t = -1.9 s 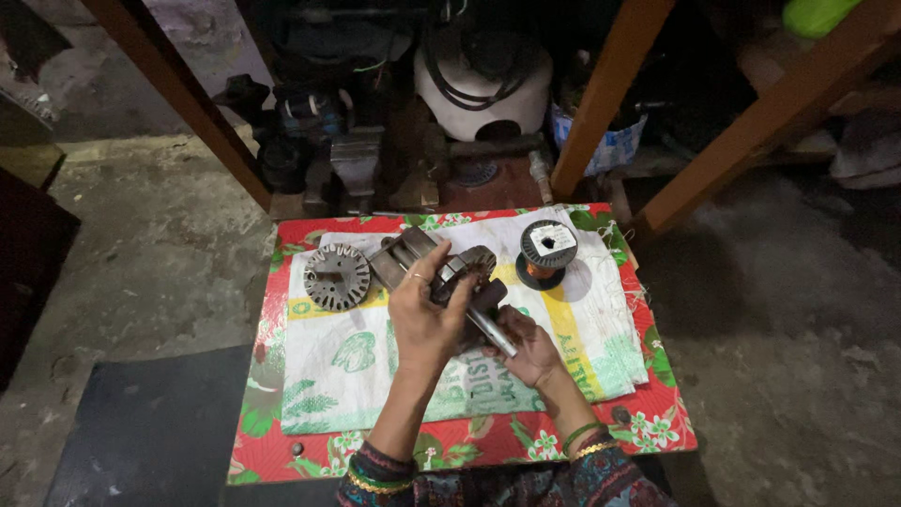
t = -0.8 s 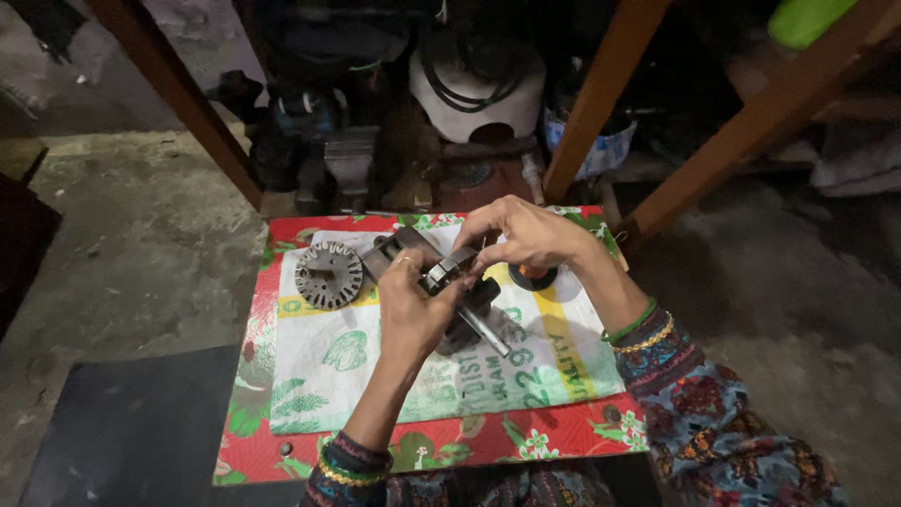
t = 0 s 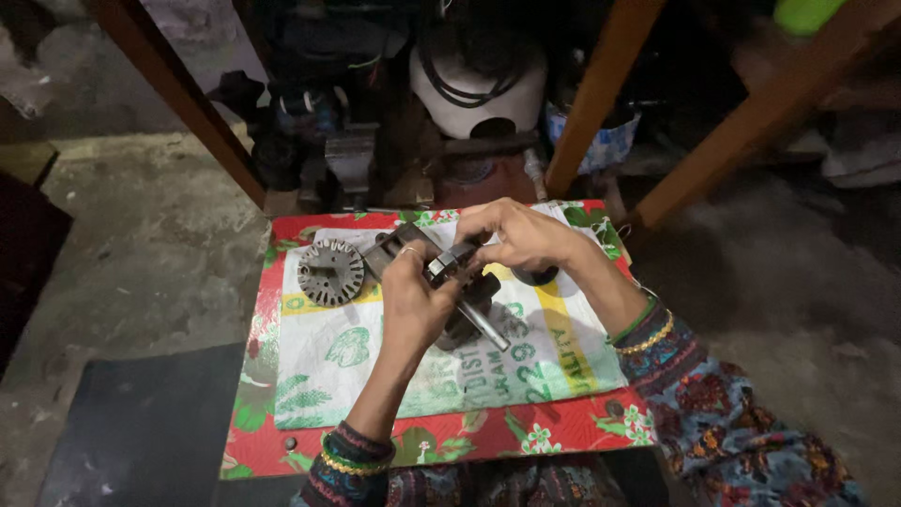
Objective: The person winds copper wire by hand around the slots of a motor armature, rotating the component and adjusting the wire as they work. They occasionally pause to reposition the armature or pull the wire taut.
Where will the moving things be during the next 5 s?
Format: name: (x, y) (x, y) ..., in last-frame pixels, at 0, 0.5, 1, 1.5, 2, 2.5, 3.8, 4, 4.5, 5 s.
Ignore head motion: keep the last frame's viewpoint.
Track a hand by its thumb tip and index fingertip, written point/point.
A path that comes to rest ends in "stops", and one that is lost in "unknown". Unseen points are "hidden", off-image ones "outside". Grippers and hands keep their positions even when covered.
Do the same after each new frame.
left hand: (465, 271)/(437, 267) (460, 280)/(442, 265) (457, 280)/(443, 260) (454, 279)/(438, 249) stops
right hand: (479, 267)/(461, 250) (474, 269)/(466, 254) (483, 268)/(476, 252) (483, 271)/(467, 249) (481, 268)/(469, 262) (493, 273)/(473, 261) (476, 284)/(475, 271) (478, 283)/(475, 268) (490, 278)/(474, 254) (479, 285)/(468, 271)

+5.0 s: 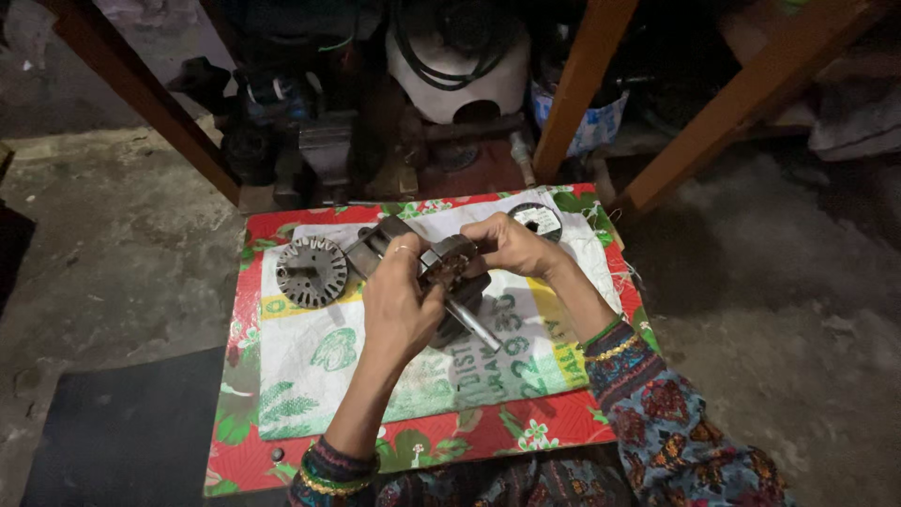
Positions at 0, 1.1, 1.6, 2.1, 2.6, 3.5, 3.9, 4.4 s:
left hand: (438, 278)/(423, 251) (439, 278)/(423, 252) (442, 274)/(425, 248) (446, 307)/(418, 220) (455, 243)/(459, 233) stops

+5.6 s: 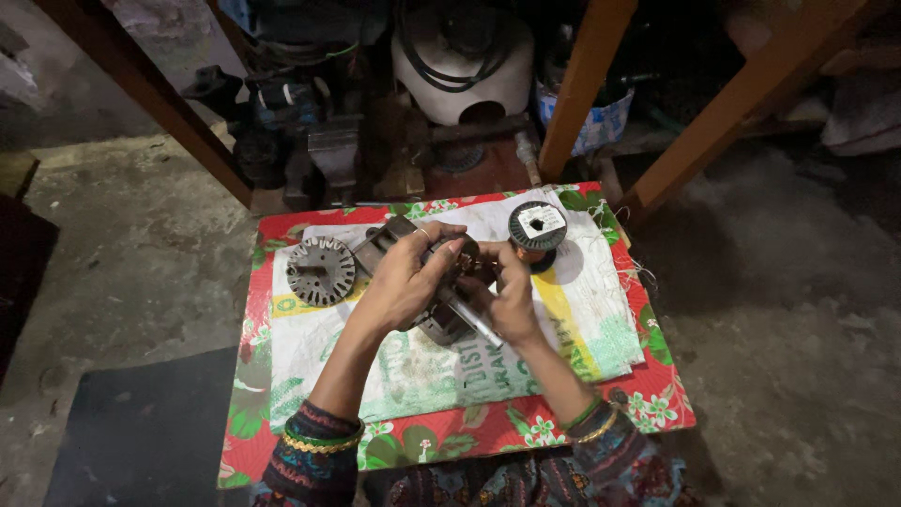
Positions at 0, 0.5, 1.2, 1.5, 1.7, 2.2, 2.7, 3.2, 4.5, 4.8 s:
right hand: (462, 279)/(472, 254) (471, 285)/(476, 274) (467, 278)/(474, 270) (466, 277)/(474, 268) (465, 276)/(475, 269) (466, 274)/(473, 270) (485, 262)/(480, 237) (475, 278)/(458, 254) (477, 269)/(449, 243) (477, 277)/(448, 243)

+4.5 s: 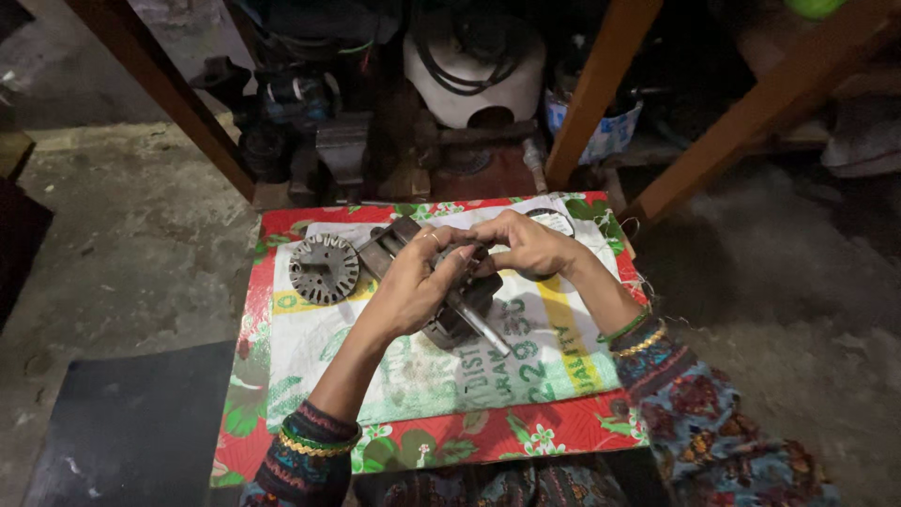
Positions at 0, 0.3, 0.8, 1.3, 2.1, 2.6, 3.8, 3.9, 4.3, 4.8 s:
right hand: (481, 274)/(454, 247) (480, 282)/(452, 246) (469, 281)/(447, 240) (475, 268)/(459, 251) (477, 275)/(489, 252) (474, 272)/(485, 265) stops

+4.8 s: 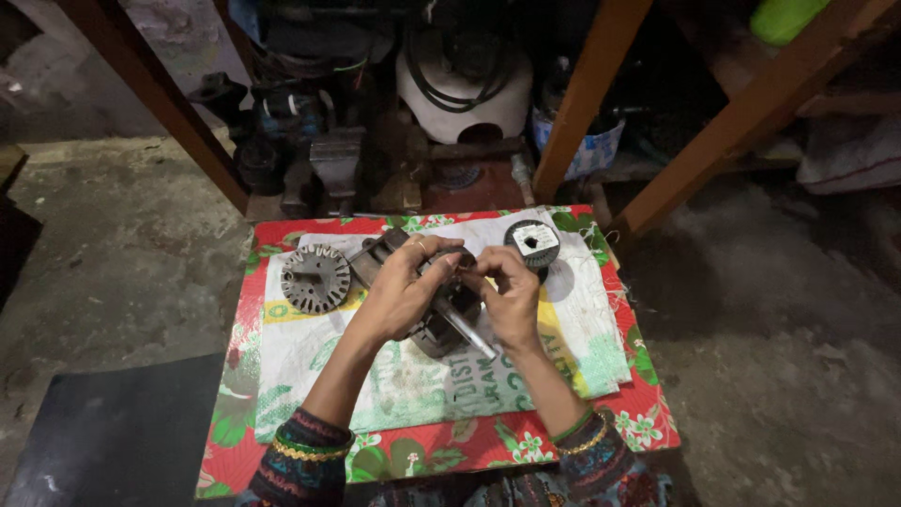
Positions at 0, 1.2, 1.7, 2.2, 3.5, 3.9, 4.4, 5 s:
left hand: (452, 259)/(458, 246) (449, 261)/(457, 249) (449, 257)/(457, 245) (451, 257)/(454, 256) (451, 256)/(444, 262) stops
right hand: (468, 278)/(475, 269) (463, 283)/(470, 276) (467, 282)/(472, 273) (468, 282)/(469, 267) (472, 284)/(477, 268) (465, 283)/(471, 268) (468, 280)/(472, 267) (480, 292)/(475, 277)

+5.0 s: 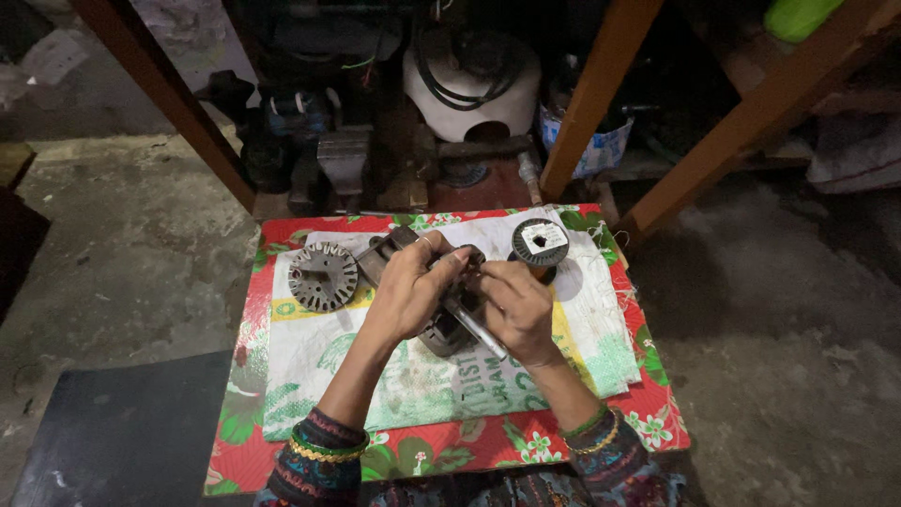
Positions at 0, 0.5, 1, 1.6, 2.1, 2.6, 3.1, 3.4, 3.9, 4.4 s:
left hand: (462, 252)/(454, 263) (442, 233)/(439, 252) (443, 230)/(441, 257) (444, 231)/(439, 258) (444, 233)/(439, 261) (445, 233)/(443, 257) (442, 232)/(439, 256) (442, 231)/(439, 255) (443, 233)/(440, 257) (419, 230)/(439, 260)
right hand: (488, 291)/(482, 276) (469, 285)/(474, 268) (469, 284)/(474, 269) (465, 283)/(472, 274) (464, 285)/(471, 275) (468, 284)/(473, 274) (465, 283)/(471, 273) (465, 283)/(471, 273) (467, 286)/(473, 278) (473, 284)/(477, 267)

